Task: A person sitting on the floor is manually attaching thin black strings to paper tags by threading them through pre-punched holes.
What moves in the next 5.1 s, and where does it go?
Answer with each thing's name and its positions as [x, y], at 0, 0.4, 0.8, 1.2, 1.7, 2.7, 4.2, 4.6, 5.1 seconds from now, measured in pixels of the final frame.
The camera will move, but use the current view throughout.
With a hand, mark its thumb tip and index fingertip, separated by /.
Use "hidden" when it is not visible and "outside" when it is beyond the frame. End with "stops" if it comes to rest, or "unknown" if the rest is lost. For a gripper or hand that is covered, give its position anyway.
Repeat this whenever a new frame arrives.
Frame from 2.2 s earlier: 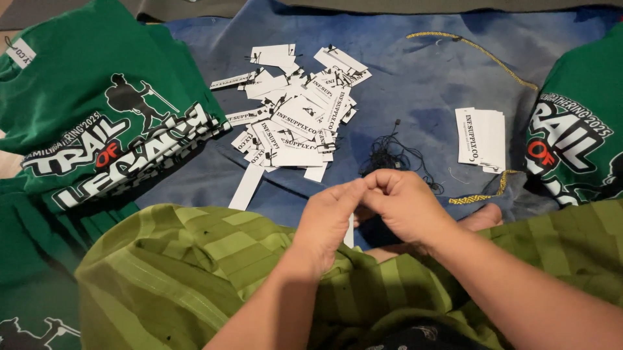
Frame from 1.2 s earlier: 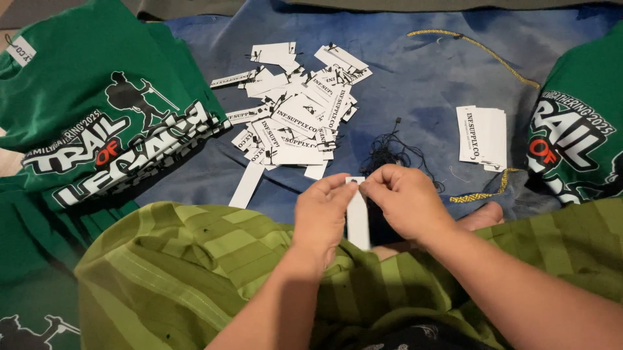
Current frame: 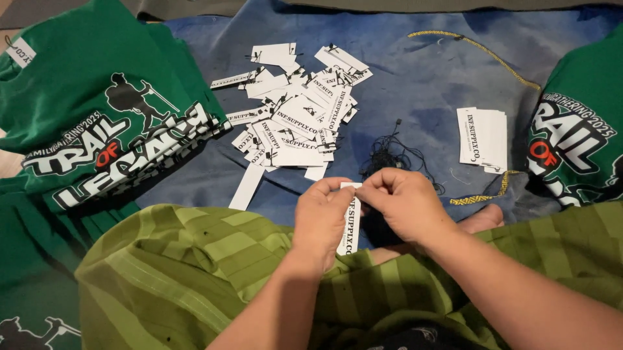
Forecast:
white paper tag: [349, 220] [350, 220] [355, 219] [365, 226] [350, 215] [351, 216] [358, 223] [365, 236] [360, 234]
thin black string: [356, 190] [356, 189] [356, 188] [354, 186] [353, 184] [355, 187] [356, 190] [349, 188] [340, 186]
left hand: [351, 188]/[355, 183] [353, 187]/[353, 180] [352, 186]/[348, 176] [353, 182]/[361, 187] [354, 189]/[360, 190] [349, 186]/[354, 191] [351, 187]/[355, 194] [352, 197]/[361, 200] [347, 184]/[350, 194]
right hand: [367, 192]/[369, 201] [364, 190]/[366, 197] [361, 188]/[364, 194] [360, 196]/[359, 204] [371, 189]/[367, 196] [368, 192]/[367, 196] [370, 192]/[372, 195] [357, 191]/[355, 194] [358, 195]/[356, 196]

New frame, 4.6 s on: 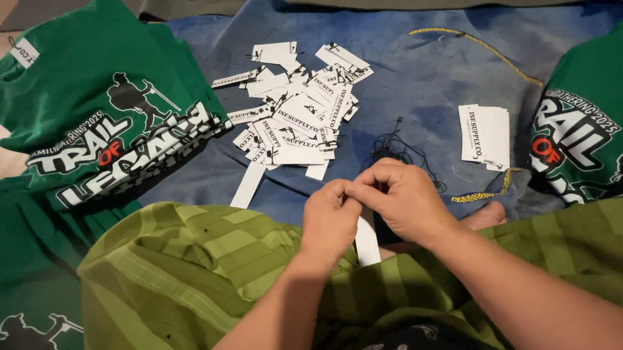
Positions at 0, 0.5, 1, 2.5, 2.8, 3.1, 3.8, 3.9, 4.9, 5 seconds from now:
white paper tag: [366, 235] [361, 233] [360, 226] [331, 160] [311, 163] stops
thin black string: [350, 187] [340, 185] [359, 186] [335, 133] hidden hidden hidden hidden hidden hidden
thin black string: hidden hidden hidden hidden [426, 182] [402, 179] [390, 178] [385, 184] [373, 197] [371, 195]
left hand: [353, 195]/[362, 199] [348, 183]/[351, 193] [360, 196]/[359, 194] [323, 181]/[306, 161] [347, 187]/[313, 153] [364, 203]/[354, 164] [358, 194]/[367, 201] [360, 196]/[364, 200] [371, 201]/[369, 206] [363, 195]/[364, 204]
right hand: [357, 190]/[355, 193] [359, 194]/[356, 195] [374, 187]/[376, 198] [408, 167]/[409, 168] [437, 177]/[436, 174] [411, 178]/[411, 180] [420, 166]/[420, 167] [417, 173]/[410, 158] [378, 212]/[360, 196] [380, 204]/[372, 202]

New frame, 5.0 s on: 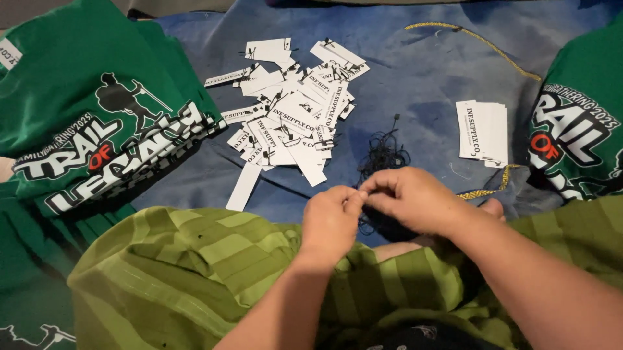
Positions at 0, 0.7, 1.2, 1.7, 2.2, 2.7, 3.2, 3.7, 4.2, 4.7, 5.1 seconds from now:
white paper tag: [468, 129] [462, 128] [487, 110] [348, 199] [353, 220] [359, 223] [365, 222] [361, 221] [365, 221] [371, 224] [344, 213]
thin black string: [364, 193] [359, 193] [359, 195] [355, 191] [350, 188] [357, 185] [365, 186] [363, 184] [354, 183] [371, 199] [339, 178]
left hand: [356, 194]/[358, 203] [359, 196]/[357, 208] [355, 196]/[354, 203] [337, 181]/[342, 186] [344, 197]/[346, 179] [353, 196]/[359, 192] [356, 198]/[362, 188] [348, 195]/[366, 188] [345, 190]/[354, 192] [388, 217]/[383, 198] [339, 184]/[344, 179]
right hand: [374, 203]/[366, 201] [461, 158]/[486, 159] [495, 143]/[500, 151] [377, 211]/[386, 215] [367, 194]/[355, 187] [368, 190]/[374, 191] [375, 187]/[381, 193] [370, 194]/[374, 205] [362, 191]/[358, 193] [374, 180]/[374, 188] [427, 174]/[430, 175]

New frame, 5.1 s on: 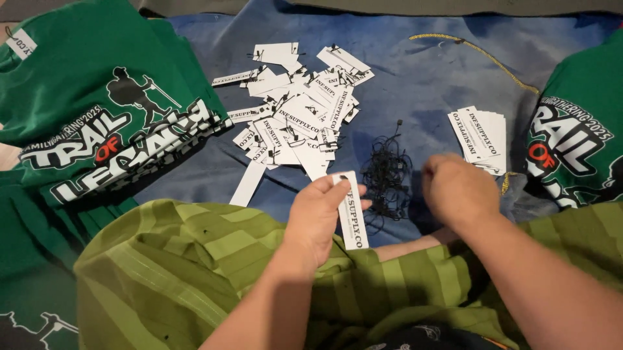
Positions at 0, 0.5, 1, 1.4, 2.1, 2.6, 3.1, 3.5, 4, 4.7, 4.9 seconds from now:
white paper tag: [350, 210] [357, 221] [343, 243] [348, 220] stops
thin black string: [344, 178] [355, 187] [358, 187] [361, 187] [358, 186] [357, 188] [357, 190] [356, 192] [357, 184] stops
left hand: [344, 184]/[348, 179] [356, 192]/[361, 190] [368, 184]/[367, 189] [357, 186]/[355, 193] [352, 184]/[357, 189] [361, 181]/[365, 187] [352, 187]/[356, 185] [348, 186]/[347, 184] [351, 182]/[360, 188] [347, 184]/[343, 179] [358, 180]/[366, 188]
right hand: [429, 178]/[431, 179] [370, 193]/[364, 195] [365, 203]/[362, 205] [369, 192]/[367, 198] [365, 193]/[365, 194] [360, 189]/[356, 195] [365, 196]/[367, 198] [366, 195]/[368, 200] [362, 194]/[363, 201] [366, 193]/[366, 197] [357, 191]/[356, 195]

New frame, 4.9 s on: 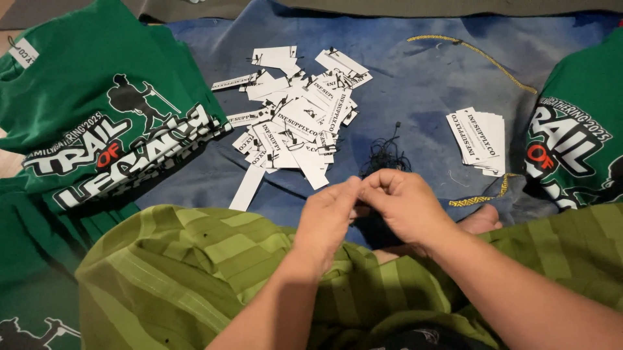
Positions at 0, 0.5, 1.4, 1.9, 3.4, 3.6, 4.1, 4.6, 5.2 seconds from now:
white paper tag: [347, 217] [346, 217] [347, 221] [346, 229] [362, 196] [364, 191] [313, 139] stops
thin black string: [353, 188] [354, 189] [357, 189] [350, 185] [372, 182] [371, 175] hidden hidden hidden
left hand: [358, 181]/[366, 190] [347, 184]/[354, 189] [350, 182]/[357, 195] [348, 192]/[355, 192] [370, 208]/[371, 203] [371, 206]/[371, 199] [372, 203]/[342, 164] [365, 211]/[362, 185] [368, 202]/[366, 199]
right hand: [357, 192]/[356, 197] [363, 196]/[363, 201] [373, 192]/[372, 199] [361, 187]/[353, 187] [382, 182]/[383, 191] [394, 179]/[392, 184] [412, 193]/[412, 192] [387, 207]/[385, 204] [393, 172]/[386, 171]

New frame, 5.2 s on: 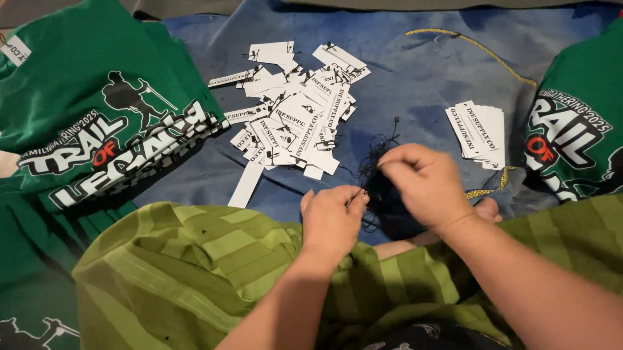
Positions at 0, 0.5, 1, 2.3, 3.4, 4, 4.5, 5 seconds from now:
white paper tag: [481, 129] [481, 129] [481, 129] [479, 126] [339, 185] [357, 227] stops
thin black string: [371, 182] [362, 194] [367, 192] [348, 203] hidden [358, 190] stops
left hand: [366, 198]/[364, 196] [360, 201]/[365, 193] [360, 192]/[361, 192] [360, 200]/[361, 201] [321, 172]/[320, 179] [352, 196]/[357, 188] [354, 197]/[361, 189] [353, 189]/[359, 188]
right hand: [390, 168]/[383, 167] [373, 200]/[367, 204] [428, 164]/[428, 163] [477, 143]/[498, 130] [371, 201]/[377, 199] [370, 187]/[371, 195] [368, 188]/[374, 198] [370, 193]/[371, 199]

